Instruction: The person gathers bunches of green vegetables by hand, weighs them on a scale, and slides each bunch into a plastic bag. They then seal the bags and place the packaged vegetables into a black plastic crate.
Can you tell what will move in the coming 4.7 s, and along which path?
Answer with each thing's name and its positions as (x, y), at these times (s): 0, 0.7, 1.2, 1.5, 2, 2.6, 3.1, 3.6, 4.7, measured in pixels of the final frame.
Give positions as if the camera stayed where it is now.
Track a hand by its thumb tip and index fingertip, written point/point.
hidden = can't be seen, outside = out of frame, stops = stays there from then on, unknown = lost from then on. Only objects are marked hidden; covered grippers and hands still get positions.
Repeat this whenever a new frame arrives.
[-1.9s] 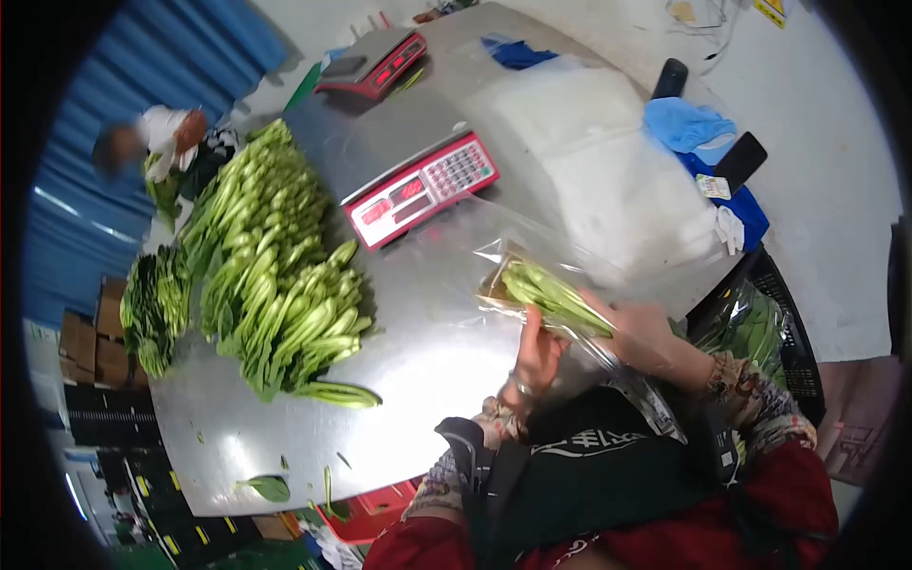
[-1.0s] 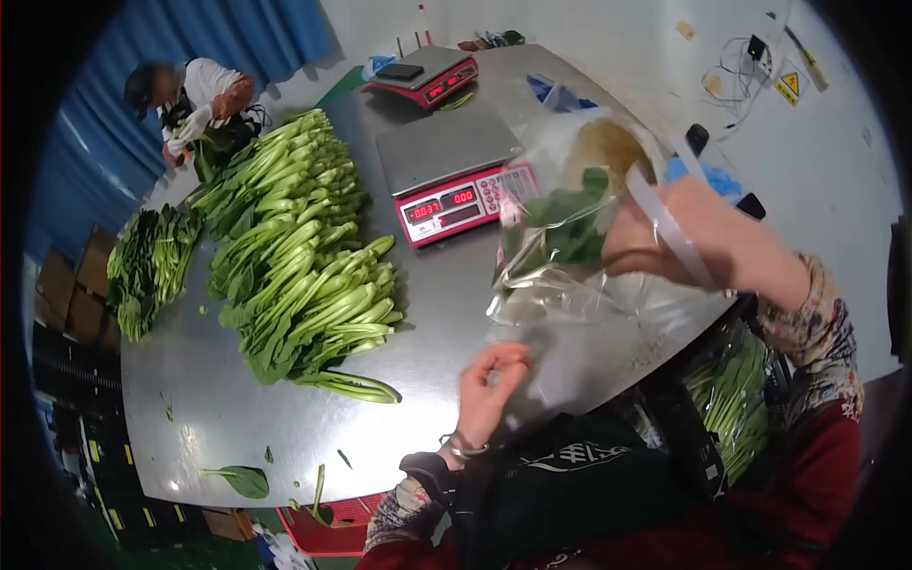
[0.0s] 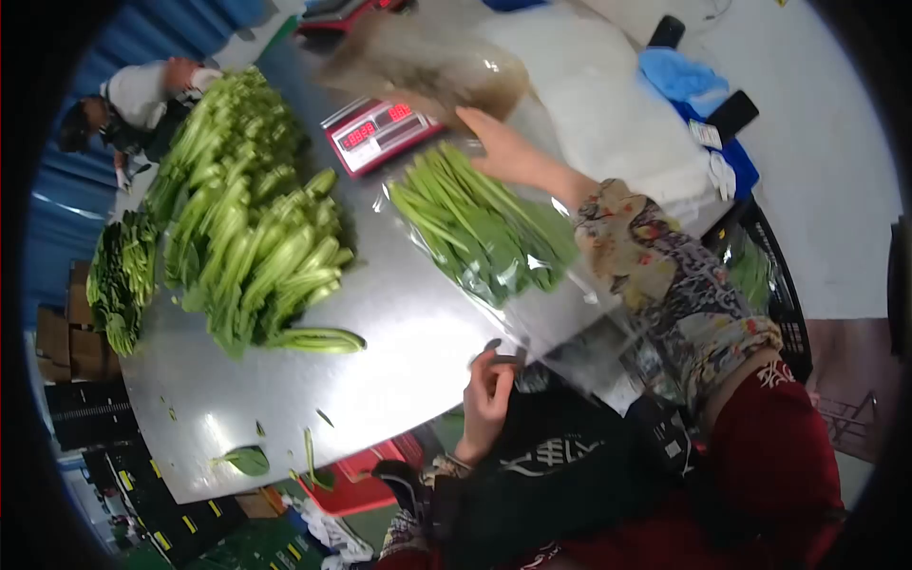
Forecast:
brown flexible sheet: (425, 71) (528, 160) stops
bunch of green vegetables: (477, 225) (477, 225) (477, 225) (477, 225) (492, 283) (501, 286) (505, 284) (633, 313) (760, 321)
clear plastic bag: (513, 264) (546, 294) (538, 304) (531, 306) (510, 296) (518, 285) (529, 278) (674, 325) (760, 321)
thin white adhesive backing strip: hidden (608, 404) (626, 363) hidden hidden hidden hidden hidden hidden
left hand: (511, 371)/(504, 357) (550, 395)/(557, 408) (519, 412)/(525, 423) (464, 404)/(455, 387) (457, 382)/(467, 389) (485, 342)/(465, 306) (476, 340)/(449, 305) (560, 329)/(561, 306) (727, 315)/(723, 295)
right hand: (473, 156)/(463, 117) (616, 393)/(608, 381) (649, 418)/(648, 411) (657, 363)/(651, 347) (607, 306)/(607, 324) (597, 303)/(602, 322) (565, 283)/(580, 248) (783, 293)/(760, 316) (763, 380)/(759, 380)

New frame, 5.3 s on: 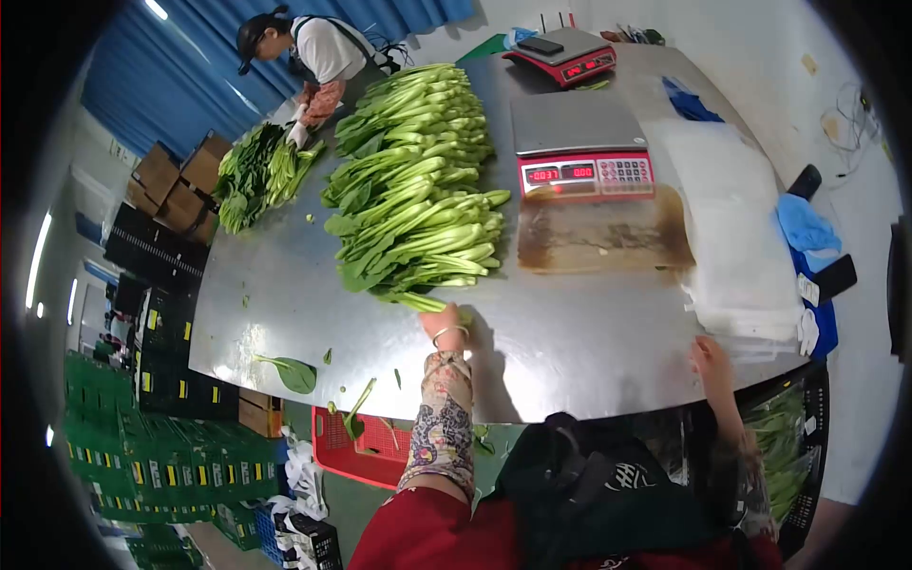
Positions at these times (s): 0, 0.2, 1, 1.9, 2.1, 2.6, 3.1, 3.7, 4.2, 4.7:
brown flexible sheet: (604, 231) (602, 232) (572, 119) (587, 128) stops
bunch of green vegetables: hidden hidden (412, 260) (404, 274) (393, 268) (381, 339) (489, 94) (542, 92) (572, 100) (559, 93)
left hand: (456, 299)/(436, 308) (446, 272)/(452, 271) (454, 252)/(451, 256) (436, 282)/(439, 279) (430, 278)/(439, 274) (441, 370)/(448, 358) (558, 114)/(539, 123) (567, 97)/(560, 108) (584, 111)/(575, 129) (462, 207)/(451, 200)
right hand: (700, 347)/(697, 341) (629, 261)/(617, 275) (604, 135)/(595, 151) (449, 265)/(463, 251) (436, 280)/(448, 259) (443, 364)/(437, 334) (570, 122)/(566, 114) (576, 105)/(576, 112) (605, 124)/(617, 130) (497, 148)/(485, 140)

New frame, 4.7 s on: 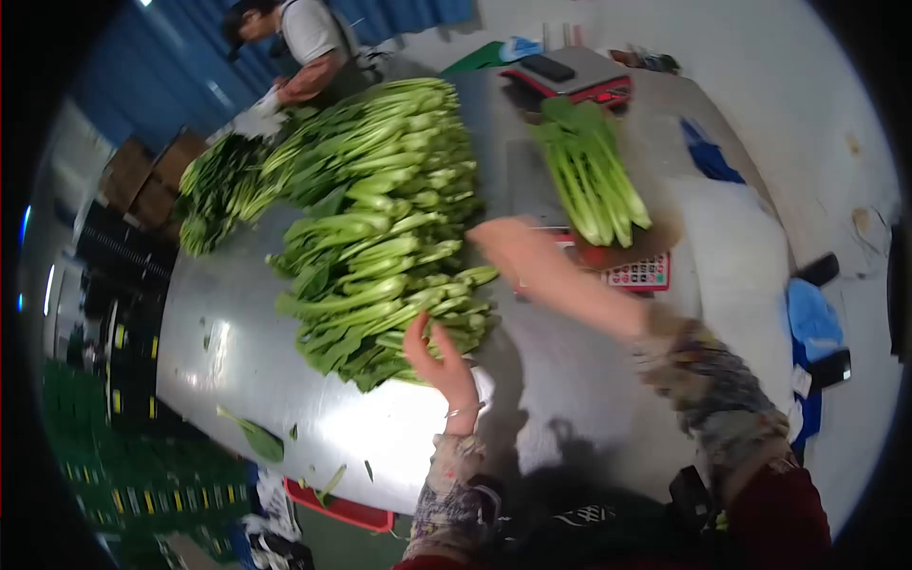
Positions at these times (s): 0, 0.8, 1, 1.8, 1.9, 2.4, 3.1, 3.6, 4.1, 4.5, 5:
brown flexible sheet: (610, 214) (610, 214) (610, 214) (610, 214) (610, 214) (610, 214) (603, 212) (574, 381) (689, 442) (783, 489) (771, 460)
bunch of green vegetables: (589, 171) (589, 171) (589, 171) (589, 171) (589, 171) (589, 171) (592, 181) (603, 385) (702, 442) (800, 468) (780, 434)
clear plastic bag: hidden hidden hidden hidden hidden hidden hidden hidden hidden (754, 368) (775, 395)
single green vegetable stalk: hidden (349, 323) (362, 307) (610, 177) (613, 179) hidden hidden hidden hidden hidden hidden
few green vegetable stalks: hidden hidden (361, 347) (400, 244) (460, 170) hidden hidden hidden hidden hidden hidden
left hand: (442, 324)/(427, 311) (406, 336)/(393, 336) (398, 329)/(395, 330) (422, 265)/(413, 256) (499, 212)/(490, 205) (526, 167)/(516, 177) (551, 183)/(545, 183) (551, 414)/(557, 395) (632, 371)/(631, 366) (738, 397)/(739, 394) (772, 382)/(773, 380)
right hand: (493, 250)/(478, 233) (400, 319)/(388, 299) (403, 321)/(400, 302) (625, 225)/(625, 212) (631, 225)/(629, 215) (682, 180)/(678, 165) (647, 184)/(641, 179) (577, 422)/(548, 395) (694, 485)/(718, 432) (779, 505)/(814, 469) (764, 463)/(788, 426)

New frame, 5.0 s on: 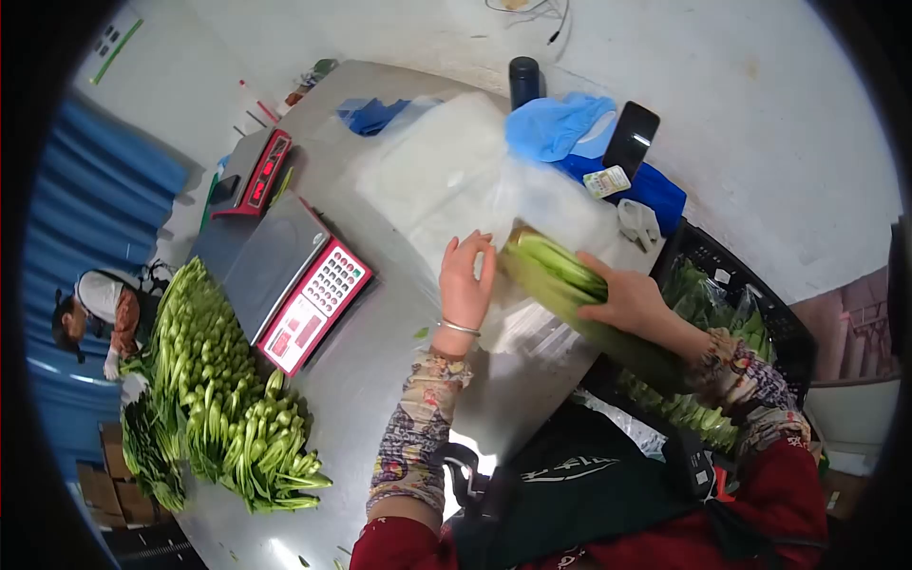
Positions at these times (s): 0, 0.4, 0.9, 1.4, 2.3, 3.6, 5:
brown flexible sheet: (591, 306) (492, 300) (433, 375) (258, 358) (278, 284) (288, 274) (288, 274)
bunch of green vegetables: (567, 278) (497, 294) (372, 411) (262, 444) (371, 415) (397, 420) (587, 398)
clear plastic bag: (513, 256) (496, 321) (397, 408) (292, 435) (392, 441) (447, 453) (592, 418)
left hand: (492, 252)/(491, 250) (520, 394)/(484, 370) (396, 434)/(427, 403) (313, 483)/(314, 454) (389, 485)/(378, 466) (449, 541)/(449, 540) (527, 421)/(518, 405)
right hand: (586, 316)/(585, 253) (499, 321)/(513, 252) (372, 417)/(339, 377) (280, 473)/(281, 438) (316, 349)/(299, 323) (665, 485)/(651, 474) (635, 378)/(622, 373)

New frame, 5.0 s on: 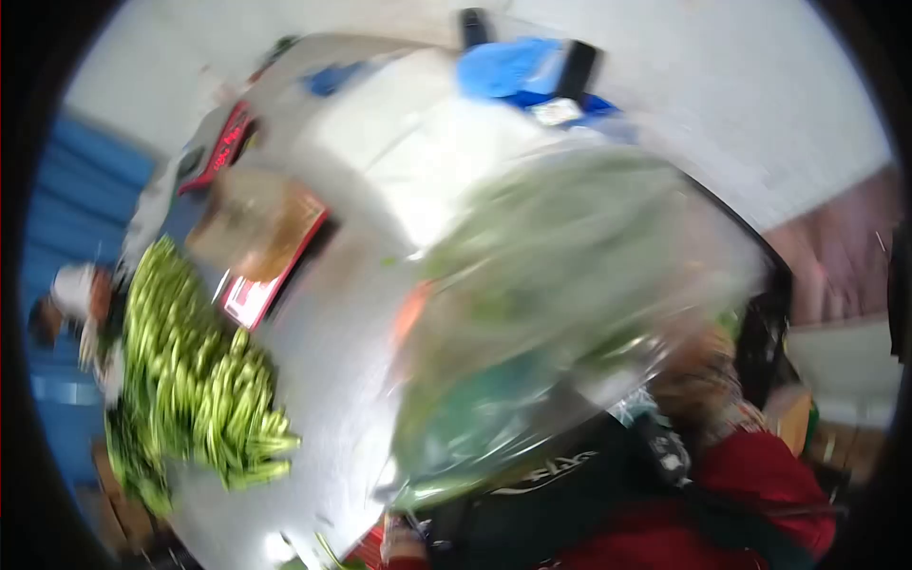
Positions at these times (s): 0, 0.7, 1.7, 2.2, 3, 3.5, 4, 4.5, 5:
bunch of green vegetables: (549, 299) (697, 302) hidden hidden hidden hidden hidden hidden hidden
clear plastic bag: (556, 313) (696, 304) hidden hidden hidden hidden hidden hidden hidden
bunch of green vegetables: hidden hidden (235, 464) (247, 470) (167, 417) (201, 244) (167, 260) stops
few green vegetable stalks: hidden hidden hidden hidden hidden hidden (237, 426) (174, 312) (191, 256)
left hand: (485, 321)/(472, 299) (704, 308)/(697, 270) (243, 435)/(250, 434) (266, 458)/(266, 452) (217, 416)/(215, 406) (209, 232)/(215, 243) (154, 387)/(155, 413) (158, 404)/(161, 418) (187, 268)/(185, 265)
right hand: (596, 268)/(582, 268) (792, 274)/(790, 267) (252, 432)/(254, 413) (270, 461)/(265, 439) (241, 418)/(210, 375) (226, 227)/(225, 207) (235, 415)/(219, 409) (186, 249)/(198, 258) (232, 182)/(237, 174)

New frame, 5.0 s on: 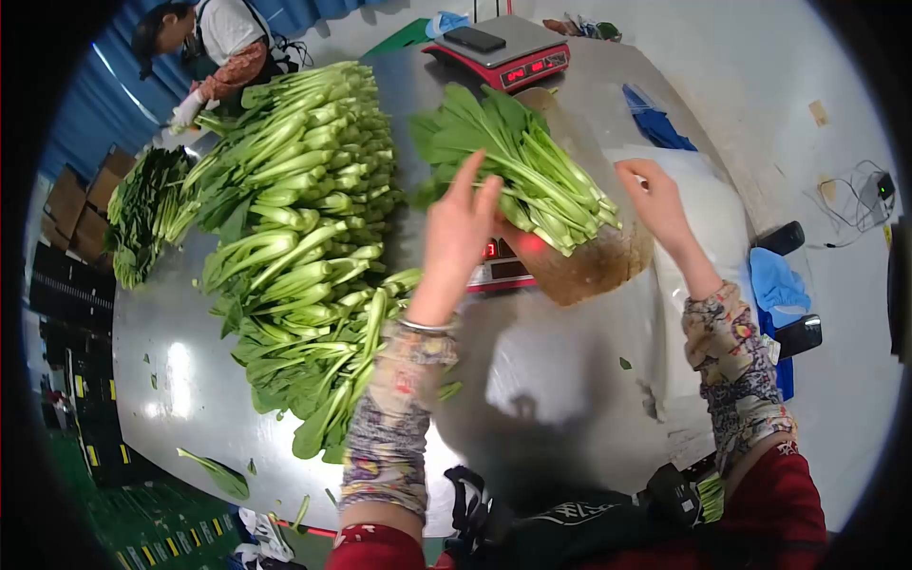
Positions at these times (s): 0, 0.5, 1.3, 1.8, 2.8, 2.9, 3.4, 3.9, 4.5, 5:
brown flexible sheet: (577, 221) (565, 227) (521, 450) (720, 417) (746, 383) (737, 348) (740, 420) (774, 447) (667, 305) (589, 232)
bunch of green vegetables: (524, 168) (516, 165) (569, 415) (749, 436) (772, 404) (770, 382) (759, 442) hidden (742, 410) (619, 431)
clear plastic bag: hidden hidden hidden hidden (746, 374) (740, 372) (720, 429) (767, 471) (763, 314) (612, 456)
left hand: (493, 186)/(476, 170) (486, 183)/(455, 174) (531, 471)/(538, 445) (640, 389)/(640, 373) (752, 377)/(754, 373) (750, 434)/(755, 427) (718, 468)/(739, 462) (666, 521)/(695, 495) (654, 378)/(664, 303) (582, 456)/(617, 441)
right hand: (621, 173)/(620, 165) (576, 149)/(570, 131) (560, 446)/(502, 453) (724, 469)/(750, 419) (751, 421)/(767, 389) (737, 421)/(762, 385) (717, 410)/(730, 355) (759, 508)/(781, 482) unknown

